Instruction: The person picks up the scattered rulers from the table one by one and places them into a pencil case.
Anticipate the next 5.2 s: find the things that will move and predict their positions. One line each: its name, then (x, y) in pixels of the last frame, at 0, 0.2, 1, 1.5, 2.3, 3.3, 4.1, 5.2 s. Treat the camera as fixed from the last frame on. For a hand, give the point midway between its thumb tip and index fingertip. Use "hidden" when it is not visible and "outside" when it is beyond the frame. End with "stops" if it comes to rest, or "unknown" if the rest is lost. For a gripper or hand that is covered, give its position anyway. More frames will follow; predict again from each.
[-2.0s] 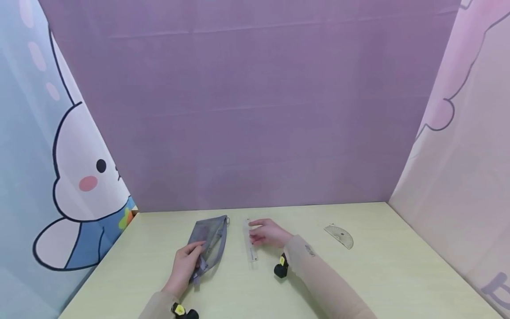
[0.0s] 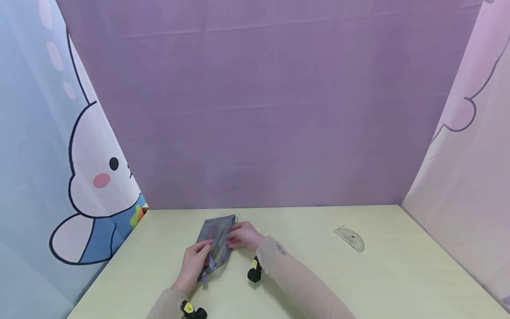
right hand: (226, 234) (226, 234) (223, 237) (222, 237) (240, 231) (291, 223) (332, 222) (347, 239)

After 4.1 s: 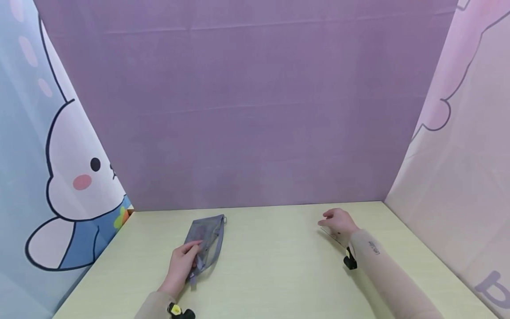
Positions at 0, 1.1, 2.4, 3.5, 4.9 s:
right hand: (320, 220) (334, 236) (332, 234) (326, 230) (335, 226)

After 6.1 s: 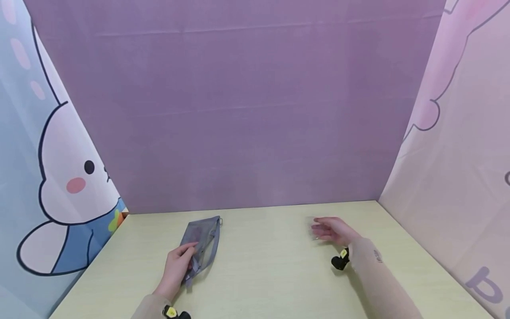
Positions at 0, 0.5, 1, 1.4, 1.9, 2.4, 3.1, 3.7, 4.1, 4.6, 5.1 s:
clear plastic protractor: (316, 230) (306, 231) (294, 230) (288, 228) (278, 229) (265, 230) (242, 235) (222, 237) hidden hidden hidden
right hand: (315, 222) (306, 223) (295, 222) (289, 220) (278, 220) (266, 222) (241, 228) (219, 232) (210, 237) (206, 245) (207, 250)

